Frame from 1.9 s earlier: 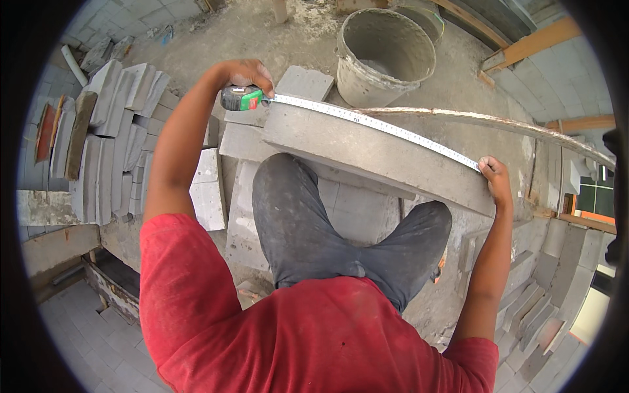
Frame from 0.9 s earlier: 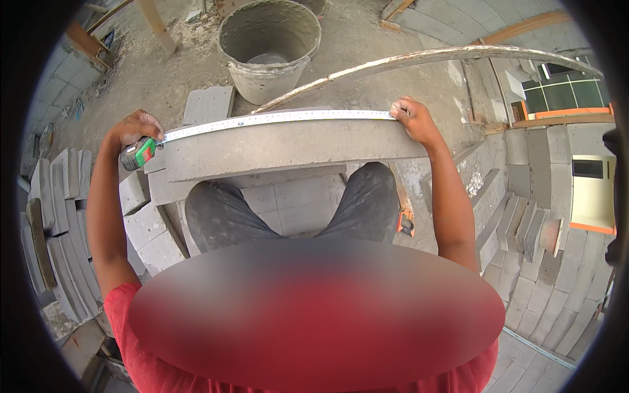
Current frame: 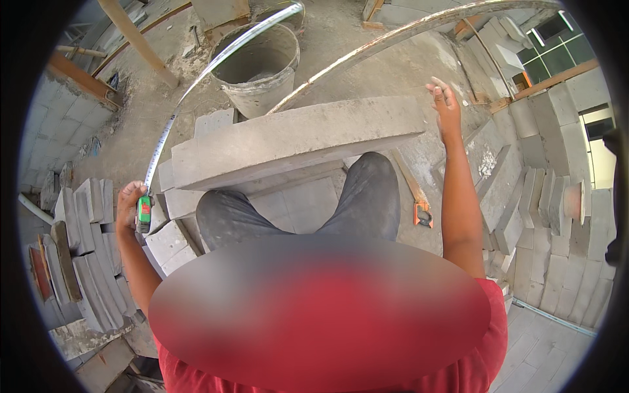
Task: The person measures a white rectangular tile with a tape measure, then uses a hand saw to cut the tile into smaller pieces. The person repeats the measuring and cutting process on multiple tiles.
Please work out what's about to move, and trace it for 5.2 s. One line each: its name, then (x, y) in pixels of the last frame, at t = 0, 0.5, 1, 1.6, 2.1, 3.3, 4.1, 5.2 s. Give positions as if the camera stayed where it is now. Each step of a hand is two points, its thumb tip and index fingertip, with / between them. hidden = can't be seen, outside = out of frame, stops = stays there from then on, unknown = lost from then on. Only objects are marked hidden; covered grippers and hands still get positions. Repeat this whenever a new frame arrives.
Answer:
green and black tape measure: (144, 213) (163, 180) (169, 147) (168, 171) hidden (158, 243) (190, 247) (188, 242)
long white rectangular block: (295, 140) (295, 141) (298, 148) (297, 182) (292, 159) (285, 160) stops
left hand: (144, 187)/(144, 188) (156, 169)/(159, 166) (165, 145)/(166, 146) (166, 170)/(172, 169) (167, 168)/(172, 169) (160, 205)/(154, 200) (201, 223)/(201, 225) (201, 219)/(202, 223)
right hand: (434, 87)/(432, 79) (428, 114)/(408, 111) (419, 127)/(409, 118) (411, 140)/(398, 146) (400, 118)/(388, 125) (272, 165)/(258, 147) (385, 164)/(393, 162) (382, 166)/(388, 163)

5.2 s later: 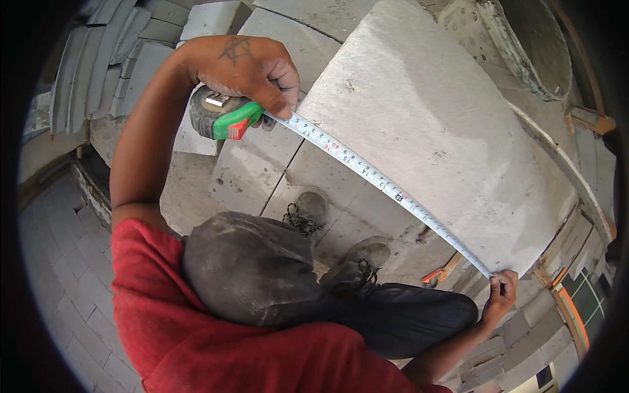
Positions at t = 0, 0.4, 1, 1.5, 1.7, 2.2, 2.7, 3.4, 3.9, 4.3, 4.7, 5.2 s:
green and black tape measure: (225, 115) (226, 114) (229, 112) (229, 108) (231, 106) (231, 106) (221, 111) (272, 123) (287, 69) outside outside outside
left hand: (284, 117)/(278, 117) (284, 119)/(279, 115) (280, 124)/(282, 115) (288, 121)/(283, 117) (288, 120)/(284, 118) (288, 119)/(285, 117) (277, 116)/(274, 111) (243, 92)/(245, 70) (265, 54)/(255, 52) outside outside outside/(369, 1)
right hand: (493, 277)/(496, 278) (494, 278)/(497, 278) (495, 277)/(498, 279) (495, 278)/(497, 280) (496, 277)/(497, 279) (495, 277)/(497, 278) (494, 278)/(497, 279) (495, 270)/(496, 270) (524, 257)/(524, 258) (546, 217)/(545, 225) (553, 210)/(548, 219) (552, 210)/(548, 218)

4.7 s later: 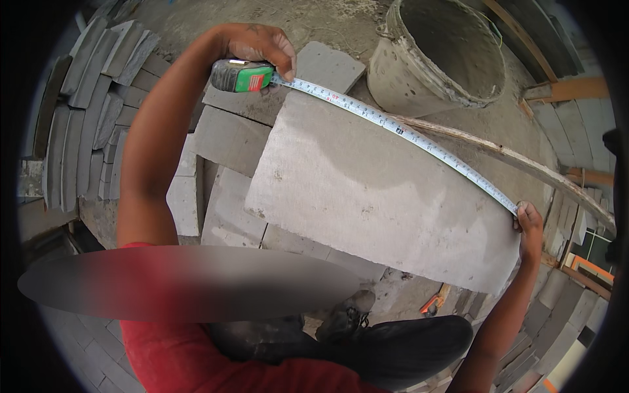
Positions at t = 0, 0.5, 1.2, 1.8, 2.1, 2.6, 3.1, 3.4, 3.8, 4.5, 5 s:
green and black tape measure: (242, 76) (244, 78) (248, 80) (250, 89) (184, 144) (211, 184) (184, 215) (180, 139) (115, 76) (243, 338) (165, 154)
long white rectangular block: (378, 187) (378, 187) (378, 187) (378, 187) (378, 187) (381, 204) (376, 263) (364, 253) (359, 243) (380, 233) (380, 233)
left hand: (288, 82)/(287, 82) (292, 81)/(289, 84) (271, 77)/(270, 75) (261, 77)/(257, 77) (198, 101)/(202, 107) (236, 134)/(249, 141) (221, 195)/(206, 195) (237, 101)/(223, 133) (164, 11)/(176, 38) (357, 274)/(333, 279) (275, 129)/(254, 129)
right hand: (520, 206)/(517, 215) (519, 206)/(517, 215) (512, 200)/(512, 202) (530, 192)/(534, 184) (521, 262)/(517, 253) (508, 262)/(495, 249) (522, 286)/(503, 285) (520, 252)/(500, 258) (521, 243)/(498, 254) (544, 261)/(525, 251) (523, 256)/(515, 255)

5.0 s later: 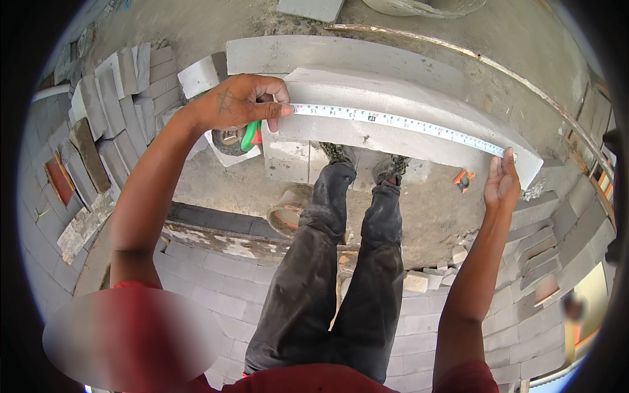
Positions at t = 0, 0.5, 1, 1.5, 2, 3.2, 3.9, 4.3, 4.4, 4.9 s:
green and black tape measure: (237, 137) (233, 124) (241, 121) (242, 121) (236, 114) (231, 115) (244, 113) (261, 116) (262, 116) (228, 168)
left hand: (290, 114)/(280, 112) (278, 101)/(270, 104) (279, 101)/(275, 99) (280, 99)/(275, 101) (280, 94)/(274, 97) (276, 89)/(277, 91) (263, 87)/(257, 90) (256, 83)/(251, 87) (260, 85)/(255, 90) (263, 143)/(264, 144)
right hand: (509, 152)/(507, 149) (508, 145)/(511, 143) (522, 154)/(522, 153) (526, 153)/(524, 153) (525, 156)/(524, 158) (523, 153)/(521, 151) (515, 148)/(516, 145) (521, 126)/(523, 122) (523, 132)/(524, 128) (501, 181)/(504, 178)

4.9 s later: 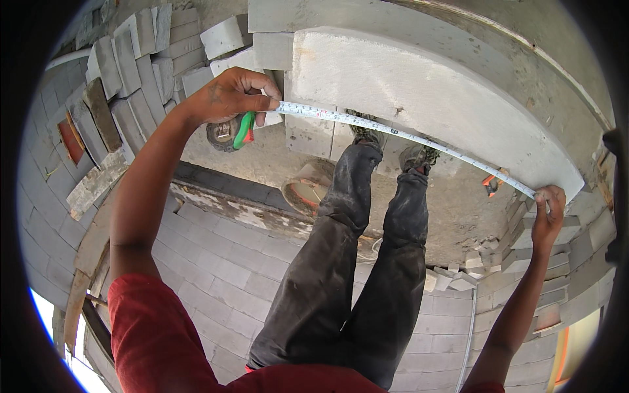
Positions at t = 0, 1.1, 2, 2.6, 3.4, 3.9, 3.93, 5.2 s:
green and black tape measure: (231, 131) (242, 118) (259, 117) (252, 116) (350, 205) (387, 135) stops
long white rectangular block: (432, 98) (432, 98) (432, 98) (432, 98) (432, 98) (432, 98) (432, 98) (483, 99)
hand saw with orange handle: (493, 183) (493, 183) (493, 183) (493, 183) (493, 183) (493, 183) (493, 183) (516, 238)
left hand: (275, 105)/(276, 107) (284, 96)/(284, 98) (271, 91)/(266, 94) (274, 92)/(270, 96) (390, 214)/(395, 170) (397, 140)/(404, 108) (396, 140)/(403, 108) (531, 152)/(532, 97)
right hand: (539, 195)/(542, 192) (541, 194)/(543, 192) (538, 187)/(539, 184) (539, 187)/(541, 184) (467, 222)/(473, 210) (475, 187)/(486, 183) (474, 186)/(485, 183) (448, 308)/(443, 297)

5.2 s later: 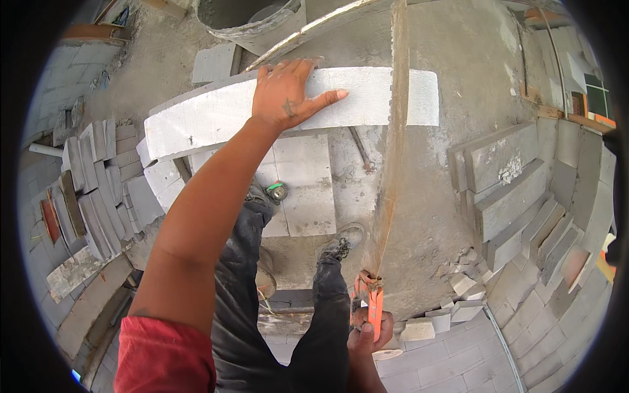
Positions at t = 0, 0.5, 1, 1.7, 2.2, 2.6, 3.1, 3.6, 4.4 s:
long white rectangular block: (290, 103) (286, 105) (288, 110) (273, 116) (291, 113) (290, 112) (418, 218) (515, 271) (512, 265)
hand saw with orange handle: (388, 192) (390, 217) (359, 181) (350, 170) (394, 218) (388, 349) (365, 339) (371, 334) (501, 312)
left hand: (336, 102)/(308, 64) (306, 139)/(311, 73) (309, 139)/(314, 77) (261, 148)/(280, 83) (242, 147)/(260, 80) (237, 148)/(256, 83) (412, 267)/(454, 204) (508, 274)/(531, 263) (515, 269)/(527, 266)
right hand: (371, 327)/(367, 319) (354, 336)/(356, 329) (348, 304)/(352, 298) (337, 324)/(347, 316) (327, 360)/(325, 353) (338, 379)/(330, 381) (340, 371)/(334, 374) (344, 369)/(338, 364) (496, 340)/(490, 336)

